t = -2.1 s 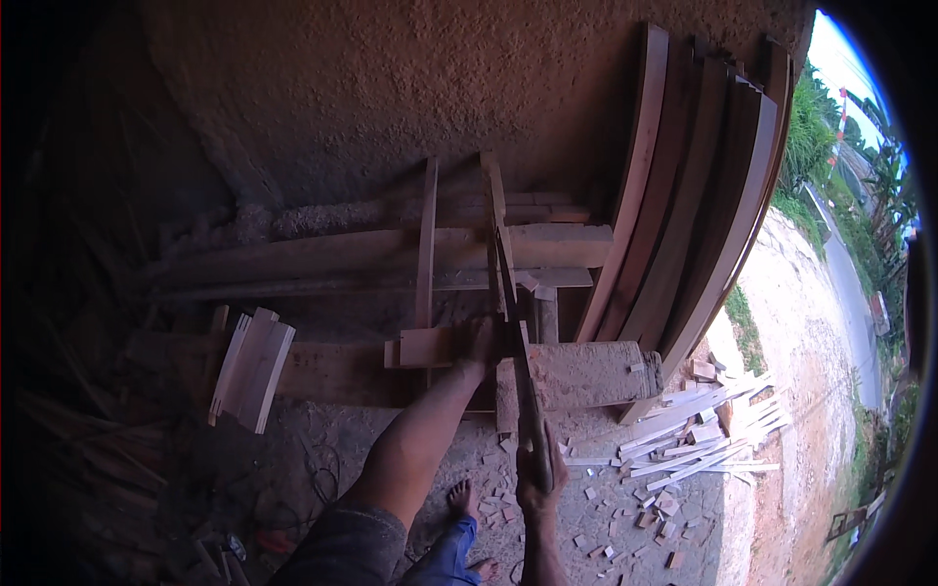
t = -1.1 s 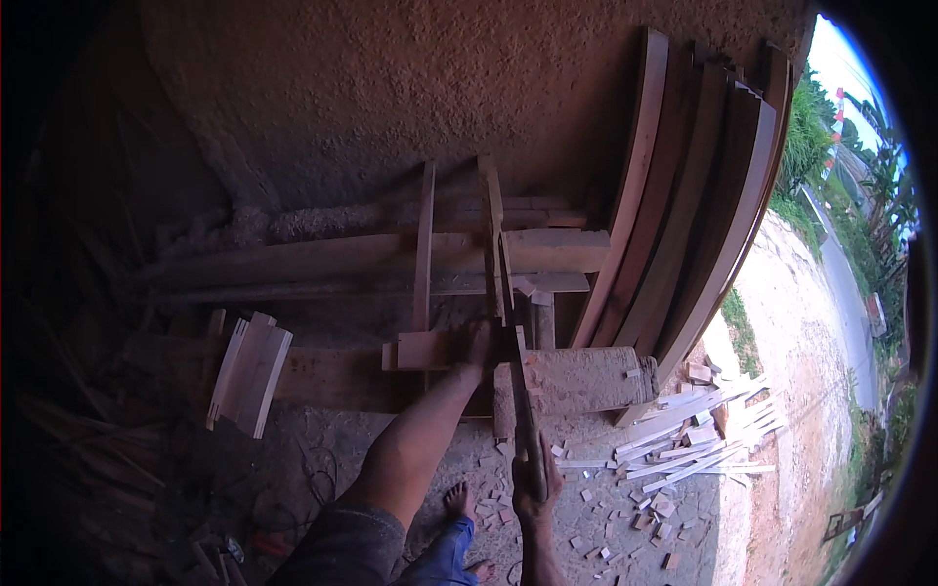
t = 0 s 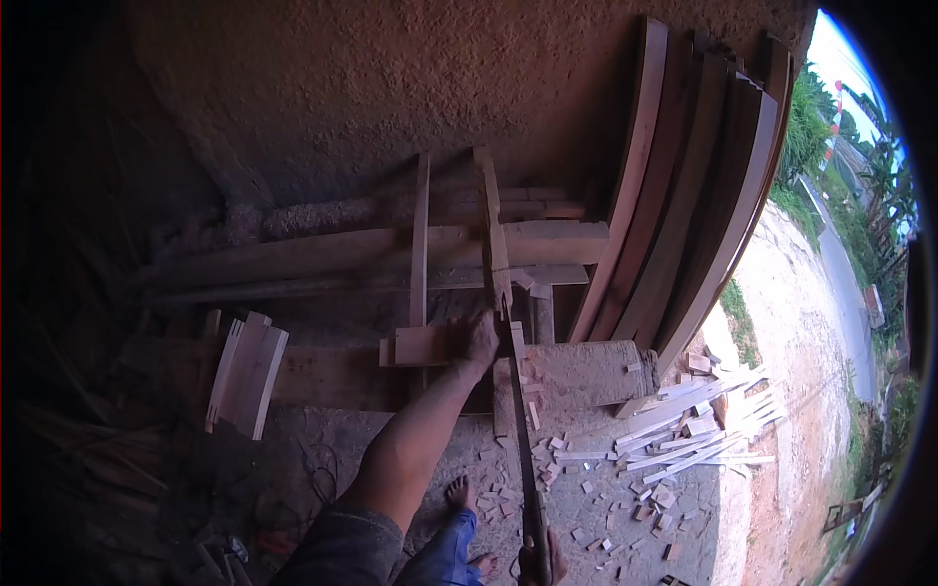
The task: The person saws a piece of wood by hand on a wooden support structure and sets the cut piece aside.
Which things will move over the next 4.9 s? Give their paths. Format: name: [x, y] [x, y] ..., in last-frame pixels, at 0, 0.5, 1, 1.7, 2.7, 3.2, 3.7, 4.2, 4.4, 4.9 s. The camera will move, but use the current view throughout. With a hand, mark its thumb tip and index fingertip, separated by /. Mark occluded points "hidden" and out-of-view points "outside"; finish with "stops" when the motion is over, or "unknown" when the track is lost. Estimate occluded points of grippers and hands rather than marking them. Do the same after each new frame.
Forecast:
hand saw: [523, 439] [526, 422] [514, 369] [519, 438] [568, 439] [579, 441] [607, 461] [622, 517] [617, 501] [426, 498]
short wooden board with tenon ends: [443, 344] [438, 345] [434, 345] [433, 346] [443, 352] [459, 345] [502, 461] [432, 495] [418, 519] [378, 551]
left hand: [486, 318]/[487, 317] [491, 332]/[481, 324] [487, 331]/[483, 324] [486, 333]/[475, 317] [516, 310]/[509, 319] [474, 371]/[475, 319] [516, 460]/[525, 434] [422, 474]/[436, 469] [409, 500]/[426, 498] [352, 546]/[369, 540]
right hand: [524, 531]/[546, 510] [528, 528]/[553, 507] [514, 469]/[543, 442] [518, 529]/[540, 506] [556, 527]/[583, 511] [566, 513]/[595, 488] [602, 527]/[624, 498] [647, 581]/[666, 549] [657, 568]/[670, 537] [523, 550]/[528, 502]

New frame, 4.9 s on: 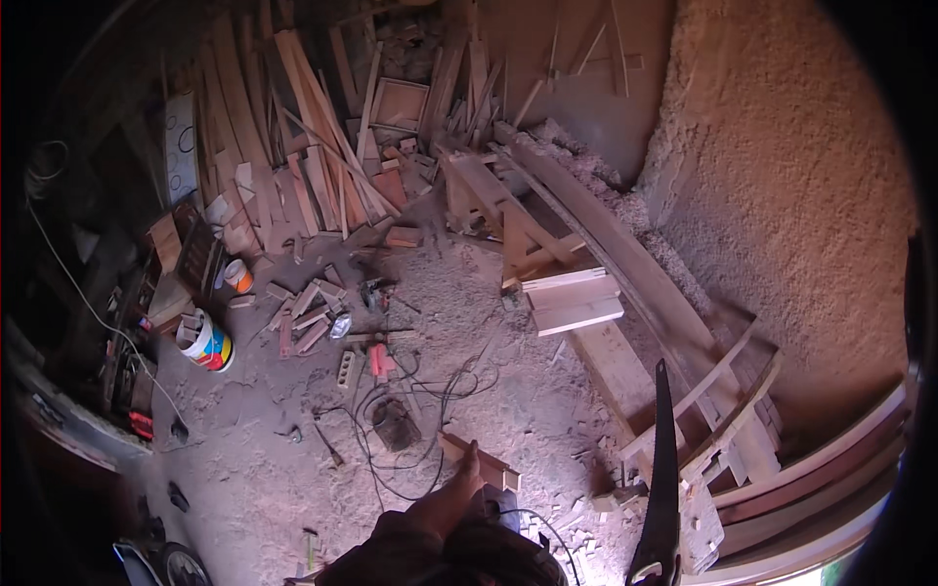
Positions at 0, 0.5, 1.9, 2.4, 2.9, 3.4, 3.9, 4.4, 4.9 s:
hand saw: [664, 483] [625, 394] [669, 529] [645, 573] outside [669, 563] [672, 530] [660, 533] [656, 535]
short wooden board with tenon ends: [479, 463] [335, 308] hidden hidden hidden hidden hidden hidden hidden
short wooden board with slotted ends: [576, 308] [576, 308] [612, 330] [686, 407] [697, 455] [688, 453] stops
left hand: [478, 442]/[482, 452] [339, 327]/[345, 338] [590, 341]/[608, 314] [644, 407]/[676, 394] [666, 454]/[686, 468] [672, 483]/[706, 460] [691, 477]/[701, 463] [708, 470]/[697, 465] [711, 472]/[699, 465]
right hand: [667, 548]/[687, 532] [657, 485]/[672, 465] [626, 568]/[649, 569] outside outside outside [627, 558]/[642, 569] [610, 565]/[627, 572] [607, 564]/[627, 573]

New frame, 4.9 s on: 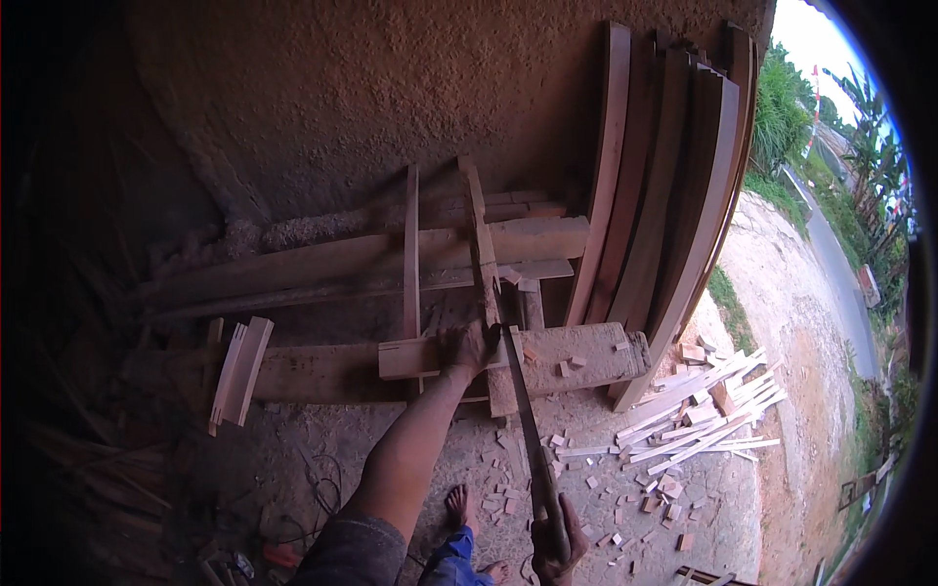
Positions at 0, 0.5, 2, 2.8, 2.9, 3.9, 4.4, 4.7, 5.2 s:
hand saw: [533, 444] [533, 444] [533, 432] [529, 454] [528, 433] [527, 434] [519, 391] [537, 439] [530, 409]
left hand: [501, 325]/[486, 334] [499, 325]/[483, 333] [492, 323]/[486, 332] [486, 326]/[483, 330] [488, 327]/[486, 331] [480, 326]/[481, 329] [478, 324]/[480, 325] [481, 321]/[477, 322] [491, 329]/[483, 322]
right hand: [535, 520]/[565, 496] [534, 525]/[560, 501] [532, 520]/[560, 492] [533, 525]/[556, 501] [530, 506]/[553, 481] [536, 531]/[561, 506] [531, 487]/[554, 459] [551, 536]/[568, 516] [542, 507]/[567, 482]

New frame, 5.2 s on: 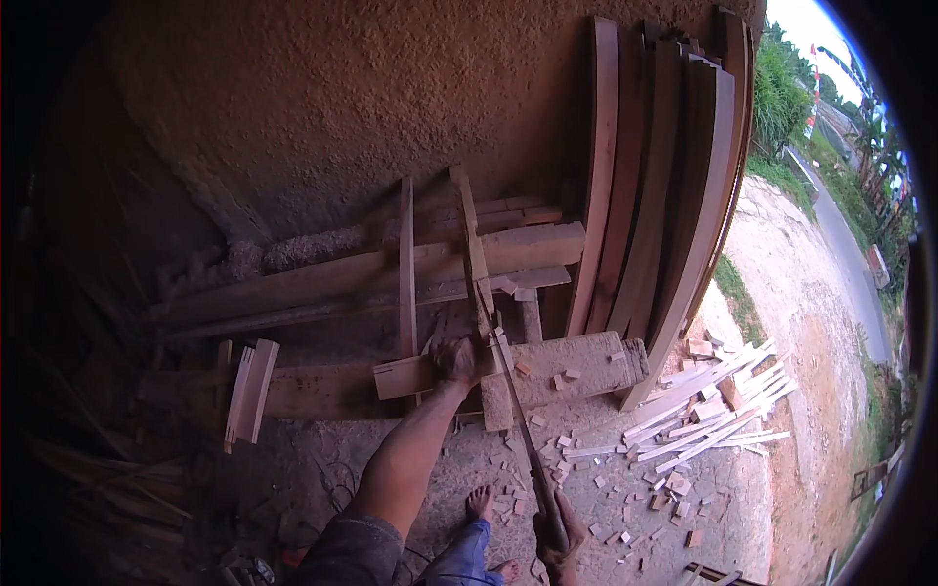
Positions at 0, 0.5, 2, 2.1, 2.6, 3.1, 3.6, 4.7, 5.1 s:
hand saw: [523, 425] [517, 432] [588, 449] [583, 435] [572, 431] [568, 447] [518, 442] stops
short wooden board with slotted ends: [435, 369] [429, 371] [449, 366] [444, 379] [449, 391] [445, 384] [438, 381] [436, 379] [434, 373]
left hand: [487, 343]/[480, 336] [474, 345]/[465, 340] [474, 377]/[472, 349] [476, 397]/[479, 360] [513, 344]/[511, 331] [487, 400]/[480, 351] [484, 355]/[478, 355] [489, 351]/[480, 355] [489, 348]/[481, 351]
right hand: [535, 518]/[559, 494] [529, 516]/[550, 489] [580, 533]/[612, 506] [577, 530]/[607, 502] [576, 537]/[605, 508] [566, 532]/[595, 509] [523, 531]/[551, 504] [524, 531]/[551, 506] [532, 533]/[555, 510]

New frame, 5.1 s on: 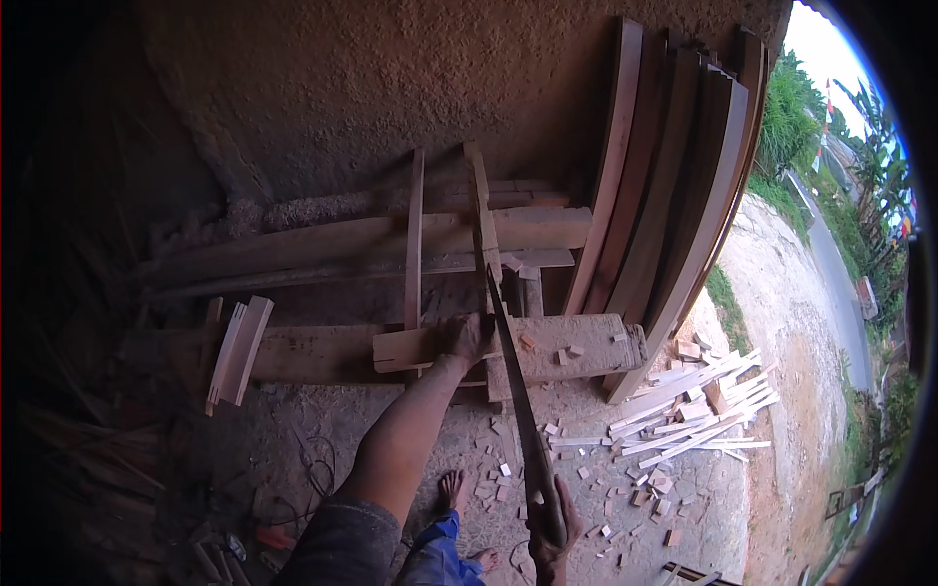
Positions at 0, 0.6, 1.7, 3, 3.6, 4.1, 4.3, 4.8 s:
hand saw: [525, 418] [527, 436] [528, 447] [524, 404] [519, 442] [521, 446] [512, 372] [509, 394]
left hand: [496, 323]/[486, 326] [495, 326]/[486, 328] [487, 329]/[486, 328] [491, 336]/[489, 332] [477, 331]/[479, 327] [483, 330]/[484, 326] [487, 333]/[485, 328] [472, 325]/[476, 324]
right hand: [535, 513]/[559, 490] [532, 530]/[559, 505] [534, 547]/[555, 524] [522, 497]/[543, 472] [524, 539]/[543, 517] [519, 533]/[538, 512] [515, 472]/[540, 445] [520, 486]/[543, 461]

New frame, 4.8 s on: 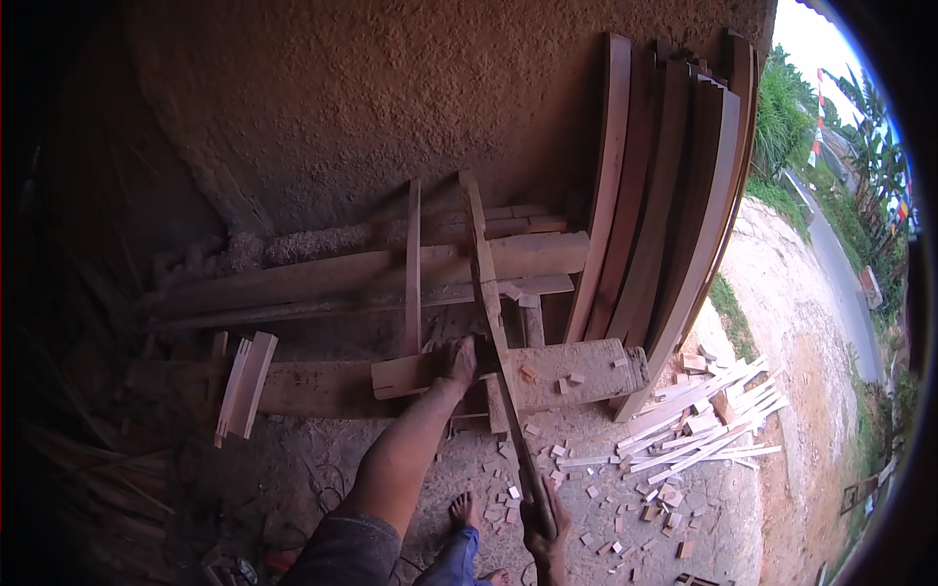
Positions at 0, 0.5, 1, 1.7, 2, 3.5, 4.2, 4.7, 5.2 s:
hand saw: [513, 422] [563, 439] [545, 434] [534, 413] [544, 476] [588, 473] [594, 473] [584, 491] [605, 511]
short wooden board with slotted ends: [435, 371] [447, 367] [453, 375] [451, 378] [453, 371] [510, 376] [462, 373] [463, 374] [468, 349]
left hand: [477, 354]/[481, 353] [493, 360]/[490, 341] [482, 381]/[493, 357] [487, 381]/[493, 361] [480, 375]/[486, 359] [530, 383]/[529, 379] [531, 436]/[543, 422] [454, 382]/[471, 393] [450, 339]/[452, 326]
right hand: [525, 509]/[547, 485] [549, 532]/[570, 513] [537, 526]/[567, 498] [526, 485]/[551, 454] [542, 553]/[567, 522] [562, 551]/[599, 529] [571, 549]/[609, 523] [597, 568]/[615, 543] outside/[633, 562]

